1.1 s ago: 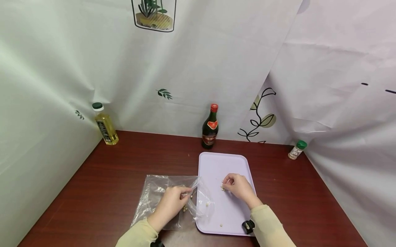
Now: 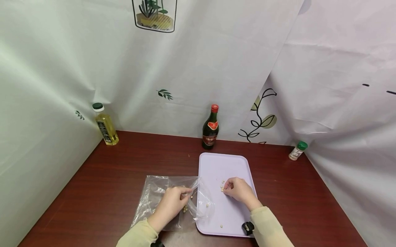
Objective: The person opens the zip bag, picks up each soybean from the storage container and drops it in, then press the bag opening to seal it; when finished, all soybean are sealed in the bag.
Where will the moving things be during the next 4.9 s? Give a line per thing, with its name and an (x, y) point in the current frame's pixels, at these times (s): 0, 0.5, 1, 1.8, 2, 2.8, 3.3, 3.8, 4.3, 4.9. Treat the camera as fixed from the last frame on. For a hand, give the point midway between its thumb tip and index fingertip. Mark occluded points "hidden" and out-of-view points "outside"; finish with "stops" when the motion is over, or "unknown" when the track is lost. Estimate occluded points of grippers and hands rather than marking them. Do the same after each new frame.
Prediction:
soybean: (223, 191) (221, 190) (214, 193) hidden hidden hidden hidden hidden hidden hidden
right hand: (223, 193) (221, 193) (214, 196) (214, 194) (218, 193) (223, 191) (223, 191) (222, 192) (222, 192) (217, 196)

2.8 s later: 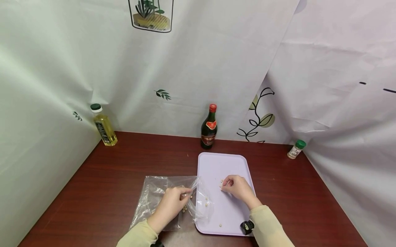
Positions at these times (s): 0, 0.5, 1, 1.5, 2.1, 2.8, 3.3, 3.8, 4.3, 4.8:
soybean: (221, 188) (221, 188) (222, 189) (221, 189) (216, 192) (206, 197) hidden hidden hidden hidden
right hand: (221, 190) (222, 191) (221, 191) (220, 192) (216, 195) (205, 201) (211, 195) (218, 189) (221, 191) (219, 193)

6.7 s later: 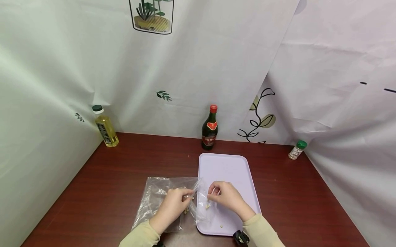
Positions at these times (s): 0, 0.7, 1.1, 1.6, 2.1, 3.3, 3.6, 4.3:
soybean: hidden hidden hidden hidden (221, 188) (219, 191) (217, 189) (210, 196)
right hand: (207, 199) (212, 193) (219, 189) (220, 189) (221, 190) (218, 193) (216, 192) (208, 199)

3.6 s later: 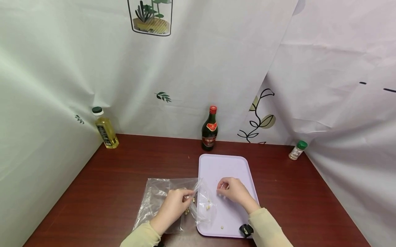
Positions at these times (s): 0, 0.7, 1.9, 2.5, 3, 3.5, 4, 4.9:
soybean: (217, 190) (210, 197) hidden hidden hidden hidden hidden hidden
right hand: (216, 193) (209, 200) (216, 190) (223, 186) (223, 184) (222, 185) (223, 187) (220, 191)

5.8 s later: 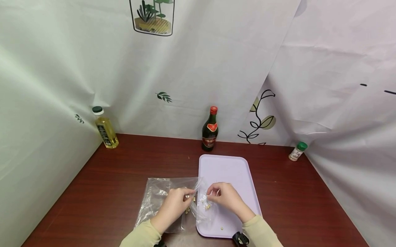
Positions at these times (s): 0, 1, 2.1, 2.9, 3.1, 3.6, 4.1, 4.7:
soybean: hidden hidden (223, 184) (223, 185) (223, 184) (220, 186) (215, 188) (209, 197)
right hand: (206, 199) (215, 191) (222, 188) (222, 187) (222, 188) (220, 189) (214, 193) (207, 201)

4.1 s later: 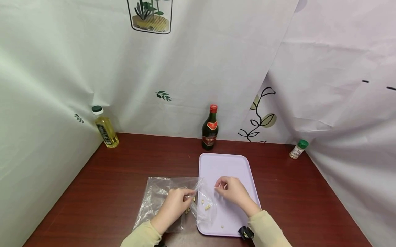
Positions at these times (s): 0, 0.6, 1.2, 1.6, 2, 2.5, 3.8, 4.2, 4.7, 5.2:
soybean: (215, 187) (209, 196) hidden hidden hidden hidden hidden hidden hidden hidden
soybean: (222, 226) (222, 226) (222, 226) (222, 226) (222, 226) (222, 226) (218, 212) (210, 205) hidden hidden
right hand: (214, 191) (207, 199) (211, 200) (216, 206) (220, 222) (221, 232) (216, 217) (208, 210) (212, 208) (210, 221)

